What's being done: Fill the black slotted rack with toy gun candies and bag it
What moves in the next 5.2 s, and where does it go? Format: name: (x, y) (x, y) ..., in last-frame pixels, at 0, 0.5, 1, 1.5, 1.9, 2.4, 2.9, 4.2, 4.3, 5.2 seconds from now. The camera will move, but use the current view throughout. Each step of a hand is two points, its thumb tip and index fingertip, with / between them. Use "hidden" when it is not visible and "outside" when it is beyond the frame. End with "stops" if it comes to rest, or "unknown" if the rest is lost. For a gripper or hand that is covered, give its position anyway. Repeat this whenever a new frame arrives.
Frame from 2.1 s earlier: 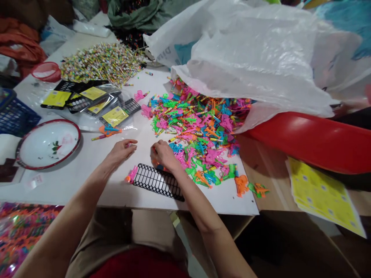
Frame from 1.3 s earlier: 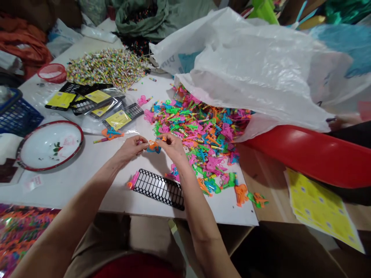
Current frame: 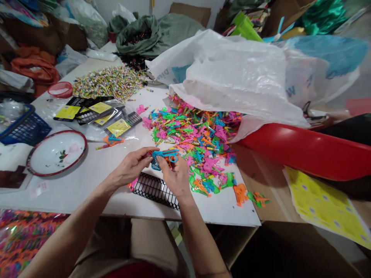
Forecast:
blue and orange toy gun candies: (163, 158) (132, 147) (114, 142) stops
pink toy gun candy: hidden hidden hidden (156, 149) (149, 143) (146, 143) (146, 143) (144, 146) stops
green toy gun candy: hidden hidden (163, 135) (154, 136) stops
left hand: (153, 158)/(158, 152) (129, 150)/(128, 149) (142, 147)/(142, 141) (152, 142)/(151, 133) (147, 130)/(148, 124) (145, 142)/(147, 142) (146, 149)/(146, 146) (152, 125)/(153, 128) (153, 124)/(154, 125) (165, 135)/(162, 137)
right hand: (159, 156)/(159, 161) (152, 147)/(151, 142) (170, 137)/(166, 135) (155, 163)/(153, 162) (154, 159)/(150, 157) (164, 143)/(162, 142) (172, 148)/(169, 147) (160, 129)/(160, 129) (162, 131)/(162, 129) (177, 148)/(175, 147)

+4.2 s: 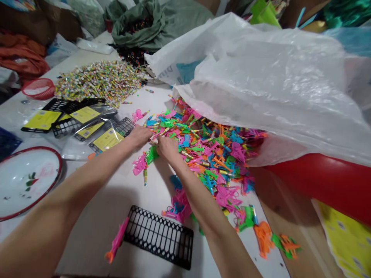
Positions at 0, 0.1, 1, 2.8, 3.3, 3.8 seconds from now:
blue toy gun candy: hidden hidden (179, 186) (172, 225) outside outside
left hand: (149, 137)/(149, 140) (150, 136)/(151, 137) (165, 158)/(161, 159) unknown
right hand: (159, 143)/(159, 142) (162, 146)/(162, 143) (181, 180)/(178, 177) (175, 249)/(173, 241) unknown

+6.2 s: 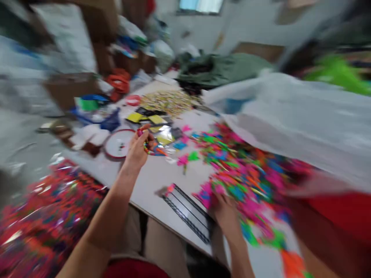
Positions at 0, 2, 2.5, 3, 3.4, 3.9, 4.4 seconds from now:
bunch of mostly pink toy gun candies: hidden hidden hidden hidden (218, 208) (220, 211) (190, 167)

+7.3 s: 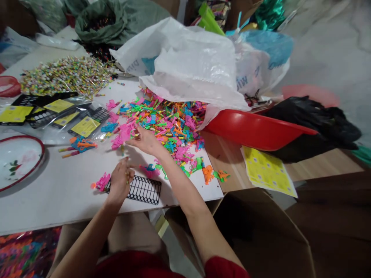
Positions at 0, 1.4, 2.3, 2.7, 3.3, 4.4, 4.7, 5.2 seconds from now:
black slotted rack: (136, 188) (136, 188) (136, 188) (136, 188) (136, 188) (135, 187) (134, 187) (129, 177)
bunch of mostly pink toy gun candies: (123, 136) (118, 143) stops
pink and blue toy gun candies: hidden (152, 161) (153, 169) (153, 170) (153, 171) (125, 167) (118, 166) (100, 174)
left hand: (130, 159)/(130, 158) (136, 170)/(136, 167) (141, 175)/(141, 173) (143, 176)/(143, 174) (143, 181)/(144, 176) (106, 178)/(113, 157) (104, 179)/(111, 155) (97, 176)/(106, 159)
right hand: (132, 141)/(135, 137) (147, 161)/(148, 157) (153, 166)/(155, 159) stops

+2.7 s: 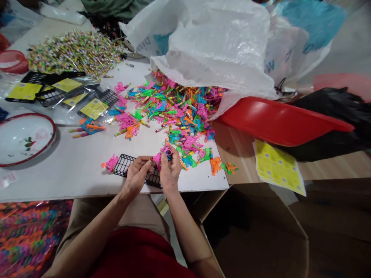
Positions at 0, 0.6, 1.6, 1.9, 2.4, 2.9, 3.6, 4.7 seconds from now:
black slotted rack: (142, 171) (142, 171) (140, 172) (140, 171) (136, 160) (131, 157) (130, 157) (134, 156)
pink and blue toy gun candies: (162, 156) (162, 157) (132, 152) (126, 151) (109, 156) (103, 151) stops
green toy gun candy: hidden hidden hidden hidden hidden hidden (130, 140) (106, 160)
left hand: (152, 161)/(151, 159) (152, 166)/(153, 161) (115, 160)/(122, 140) (113, 161)/(120, 138) (106, 158)/(115, 142) (99, 153)/(106, 140) (99, 155)/(106, 138) (105, 156)/(105, 137)

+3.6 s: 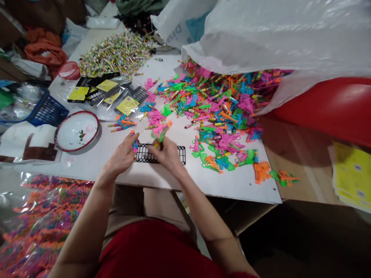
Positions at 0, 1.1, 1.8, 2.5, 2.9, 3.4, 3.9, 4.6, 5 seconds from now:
pink and blue toy gun candies: (135, 145) (135, 146) (136, 144) (136, 146) (135, 155) (135, 152) (134, 150) (131, 150) hidden
green toy gun candy: (161, 137) (137, 154) (136, 155) (139, 153) (137, 159) (136, 157) (136, 154) (134, 160) (131, 166)
pink toy gun candy: hidden hidden hidden (155, 115) (153, 117) (143, 128) (147, 131) (135, 147) (135, 148)
left hand: (132, 150)/(138, 134) (138, 151)/(137, 133) (135, 148)/(138, 135) (136, 151)/(138, 136) (134, 157)/(138, 141) (132, 158)/(137, 141) (132, 155)/(136, 137) (132, 156)/(134, 135) (132, 160)/(139, 144)
right hand: (150, 146)/(153, 146) (141, 161)/(139, 161) (138, 161)/(133, 153) (146, 157)/(140, 149) (156, 106)/(155, 105) (151, 140)/(148, 139) (149, 139)/(150, 136) (139, 149)/(140, 147) (142, 151)/(141, 150)

